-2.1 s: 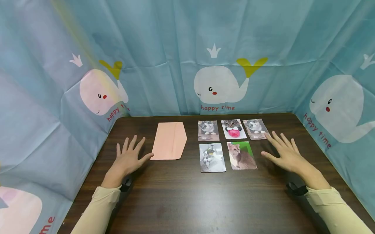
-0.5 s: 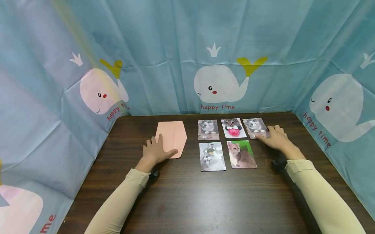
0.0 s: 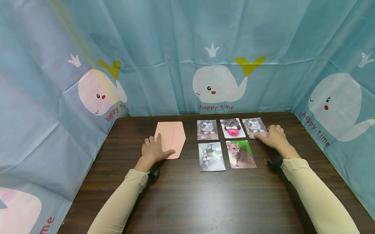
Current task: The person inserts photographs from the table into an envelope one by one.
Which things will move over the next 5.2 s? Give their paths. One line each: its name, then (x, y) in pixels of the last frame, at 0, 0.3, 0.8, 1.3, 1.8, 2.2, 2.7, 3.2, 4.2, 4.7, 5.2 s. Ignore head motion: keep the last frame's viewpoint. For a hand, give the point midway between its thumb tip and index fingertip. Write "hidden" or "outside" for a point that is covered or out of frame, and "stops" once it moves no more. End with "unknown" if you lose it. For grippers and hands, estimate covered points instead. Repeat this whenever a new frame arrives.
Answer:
pink envelope: (170, 139) (170, 139) (169, 139) (169, 137) (168, 133) (172, 133) (176, 133) (179, 133) (184, 131) stops
gray and white cat photo: (255, 128) (255, 128) (256, 128) (256, 128) (257, 129) (257, 123) (242, 120) (225, 118) (207, 120) (202, 120) (200, 121)
left hand: (162, 142) (160, 142) (157, 143) (157, 139) (155, 137) (159, 137) (164, 137) (167, 136) (173, 134) stops
right hand: (260, 134) (260, 134) (262, 134) (262, 131) (267, 131) (266, 125) (250, 122) (234, 120) (215, 120) (210, 121) (204, 123)

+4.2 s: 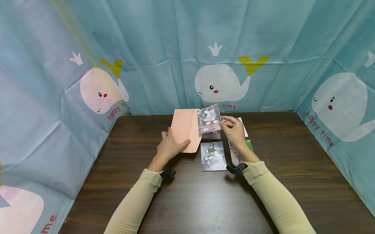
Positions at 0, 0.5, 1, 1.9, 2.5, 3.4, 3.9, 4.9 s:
gray and white cat photo: (209, 119) (205, 119) (202, 120) (197, 122) (195, 122) (195, 122) (194, 122) (192, 124)
right hand: (217, 120) (212, 120) (207, 123) (201, 125) (198, 124) (192, 125) (191, 124) (215, 124)

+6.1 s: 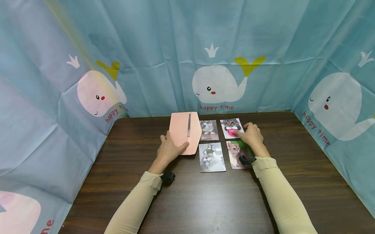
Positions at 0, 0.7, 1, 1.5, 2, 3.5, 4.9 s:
tabby cat photo with pink toy: (233, 128) (232, 128) (233, 129) (231, 127) (227, 118) (201, 123) (191, 124)
right hand: (237, 130) (237, 134) (237, 131) (239, 126) (235, 119) (208, 123) (196, 124)

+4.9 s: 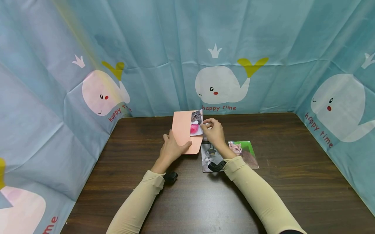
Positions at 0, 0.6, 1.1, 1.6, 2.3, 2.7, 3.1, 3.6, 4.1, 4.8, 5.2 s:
right hand: (198, 124) (195, 124) (195, 125) (193, 125) (189, 125) (189, 125) (193, 125) (206, 127) (214, 130) (214, 133) (213, 134)

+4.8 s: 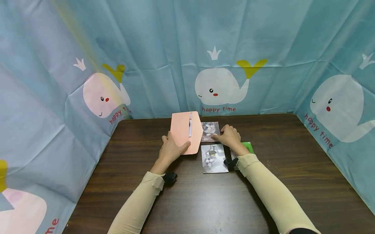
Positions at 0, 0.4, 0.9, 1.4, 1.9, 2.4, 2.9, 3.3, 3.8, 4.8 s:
gray and white cat photo: (210, 131) (210, 131) (209, 131) (209, 131) (208, 131) (208, 127) (210, 117) (213, 112) (201, 118) (195, 124)
right hand: (214, 135) (213, 136) (212, 135) (214, 133) (215, 132) (216, 128) (220, 120) (222, 115) (211, 120) (206, 125)

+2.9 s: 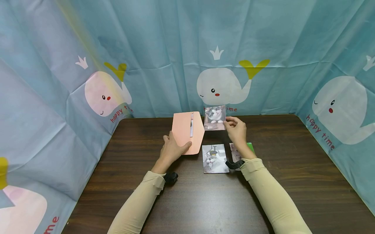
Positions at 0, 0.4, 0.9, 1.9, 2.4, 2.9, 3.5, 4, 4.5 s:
gray and white cat photo: (215, 118) (217, 113) (206, 119) (201, 124) (200, 124) (196, 124) (195, 125) stops
right hand: (221, 120) (223, 115) (213, 120) (208, 125) (206, 125) (200, 125) (195, 126) (192, 127) (190, 127)

